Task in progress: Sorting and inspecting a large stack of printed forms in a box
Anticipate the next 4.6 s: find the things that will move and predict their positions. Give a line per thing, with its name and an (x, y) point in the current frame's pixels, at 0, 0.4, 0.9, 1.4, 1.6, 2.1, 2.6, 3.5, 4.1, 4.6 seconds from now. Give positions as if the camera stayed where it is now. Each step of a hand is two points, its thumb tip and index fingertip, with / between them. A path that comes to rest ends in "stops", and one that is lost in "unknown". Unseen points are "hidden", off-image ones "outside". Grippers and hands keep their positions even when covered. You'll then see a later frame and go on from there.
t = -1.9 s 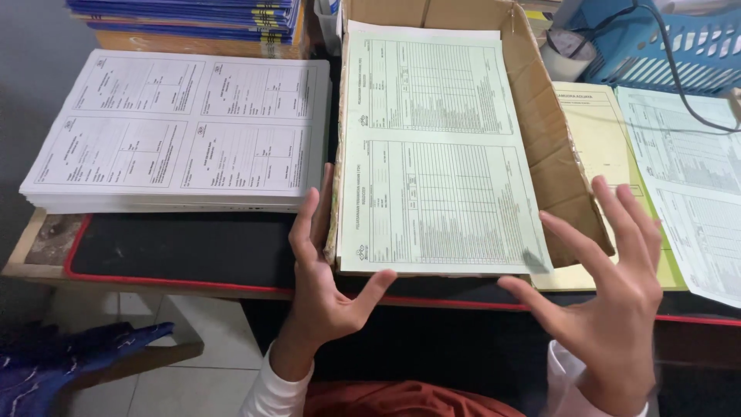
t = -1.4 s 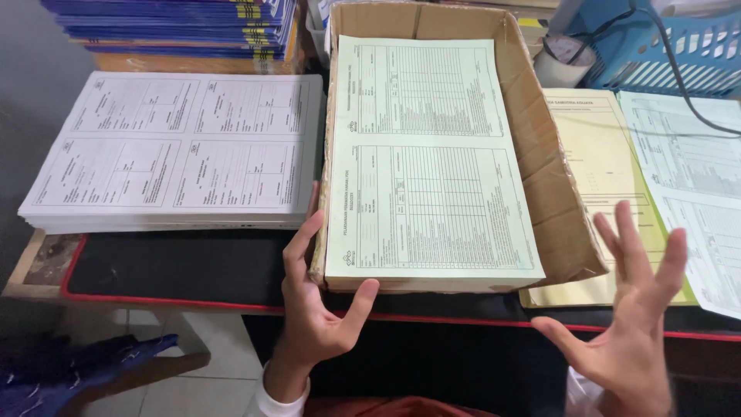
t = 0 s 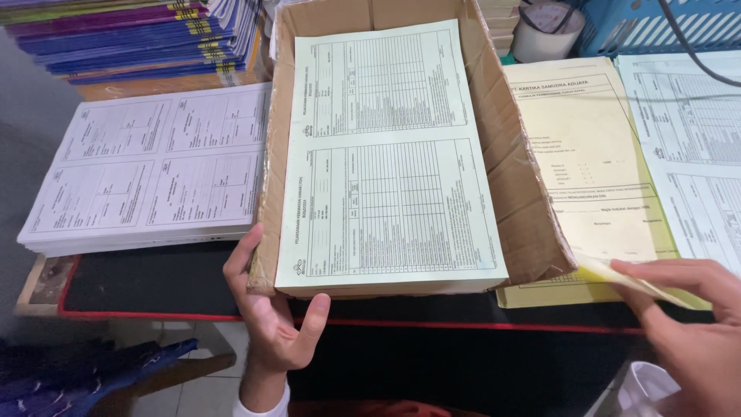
yellow letterhead form: (591, 174) (587, 164) (620, 161) (466, 197) (388, 216) (346, 159) (315, 90) stops
white four-panel form: (159, 158) (159, 158) (159, 158) (159, 158) (159, 158) (159, 158) (159, 158) (228, 191) (384, 255) (388, 224)
left hand: (320, 298)/(255, 232) (314, 302)/(256, 230) (303, 305)/(248, 230) (250, 329)/(225, 228) (219, 364)/(215, 232) (303, 296)/(241, 233) (175, 329)/(180, 223) (261, 330)/(258, 314) outside (307, 363)/(320, 370)
right hand: (620, 275)/(625, 265) (636, 266)/(643, 263) (675, 305)/(690, 279) unknown

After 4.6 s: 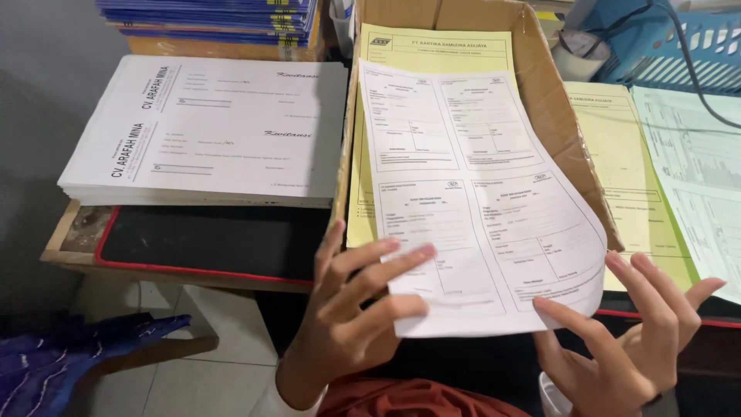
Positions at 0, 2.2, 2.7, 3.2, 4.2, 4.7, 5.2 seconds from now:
white four-panel form: (469, 191) (453, 122) (453, 122) (453, 122) hidden hidden hidden
green register form: (698, 183) hidden (578, 148) (466, 131) (447, 125) stops
yellow letterhead form: (619, 180) (619, 180) (619, 180) (619, 180) (619, 180) (631, 183) (580, 189)
left hand: (409, 299)/(413, 310) (386, 245)/(352, 184) (387, 249)/(347, 183) (396, 289)/(341, 184) (383, 256)/(342, 190) (389, 262)/(341, 189) (390, 263)/(343, 190)

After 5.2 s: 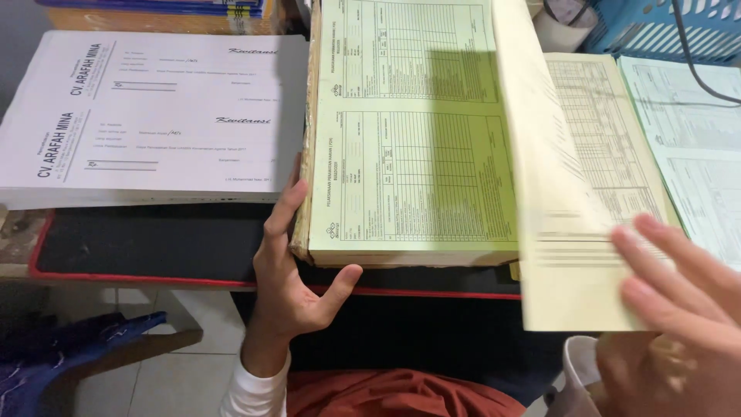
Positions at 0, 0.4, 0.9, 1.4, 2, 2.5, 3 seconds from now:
yellow letterhead form: (562, 185) (417, 150) (409, 121) stops
white CV. Arafah Mina receipt sheet: (156, 107) (156, 107) (156, 107) (156, 107) (167, 122) (283, 110) (453, 160)
left hand: (357, 265)/(299, 186) (358, 298)/(295, 186) (339, 256)/(296, 188) (335, 260)/(298, 186) (254, 216)/(264, 175) (300, 255)/(321, 222) (355, 320)/(389, 285)
right hand: (594, 326)/(630, 285) (422, 269)/(401, 252) (497, 259)/(552, 199) (473, 241)/(529, 193) (523, 234)/(553, 189) (556, 222)/(601, 181) (566, 256)/(541, 263)

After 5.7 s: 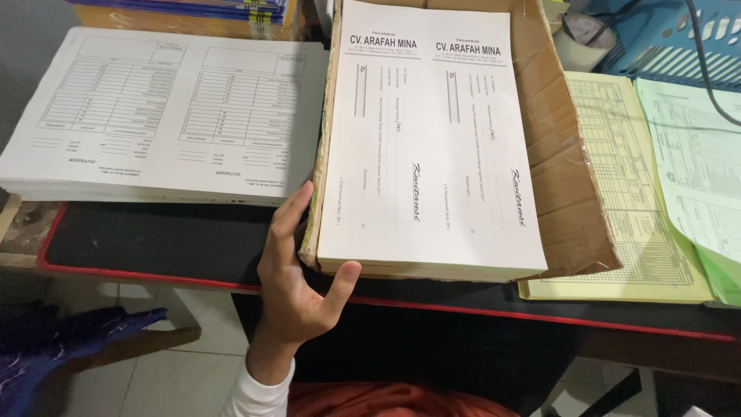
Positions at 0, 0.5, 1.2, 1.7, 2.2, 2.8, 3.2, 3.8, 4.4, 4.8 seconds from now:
green register form: hidden hidden (515, 157) (421, 146) (433, 128) stops
pale yellow dense table form: (619, 185) (619, 185) (619, 185) (619, 185) (619, 185) (619, 185) (619, 185) (629, 194) (667, 235) (598, 209)
left hand: (353, 262)/(305, 193) (355, 262)/(306, 193) (375, 278)/(309, 188) (381, 304)/(309, 189) (359, 259)/(311, 191) (359, 273)/(308, 196) stops

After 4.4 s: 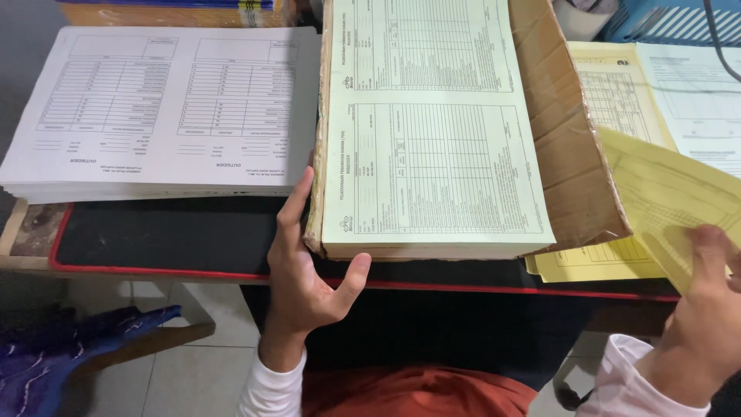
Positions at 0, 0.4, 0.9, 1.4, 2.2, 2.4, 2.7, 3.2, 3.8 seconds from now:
pale yellow dense table form: (677, 203) (605, 179) (459, 130) (438, 108) (447, 106) stops
white Outsider form: (168, 102) (168, 102) (168, 102) (168, 102) (169, 141) (165, 141) (172, 131) (362, 222) (473, 154)
left hand: (363, 255)/(305, 178) (365, 255)/(306, 179) (384, 286)/(307, 181) (353, 241)/(311, 178) (214, 215)/(239, 201) (229, 218)/(237, 211) (244, 185)/(263, 169) (418, 294)/(410, 279) (366, 265)/(371, 273)

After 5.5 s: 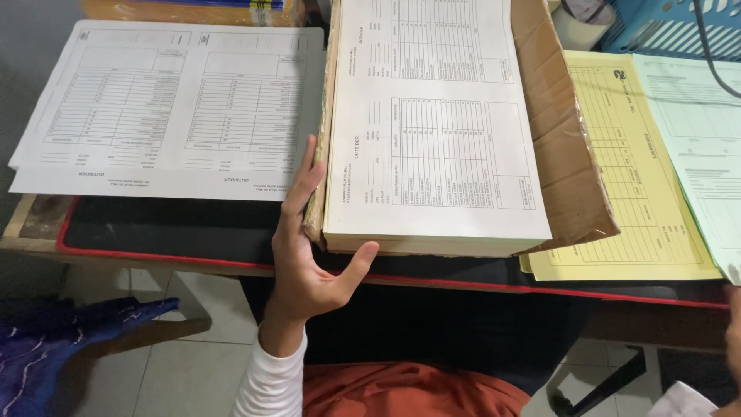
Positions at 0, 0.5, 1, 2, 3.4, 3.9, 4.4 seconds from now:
green warehouse request form: hidden hidden (586, 158) (424, 105) (429, 112) stops
yellow lined form with logo: (625, 168) (625, 168) (625, 168) (625, 168) (618, 159) (458, 163) (431, 158)
left hand: (374, 240)/(319, 168) (373, 243)/(322, 168) (376, 241)/(319, 164) (366, 233)/(310, 165) (369, 244)/(317, 170) (385, 274)/(298, 166) (380, 294)/(296, 169)

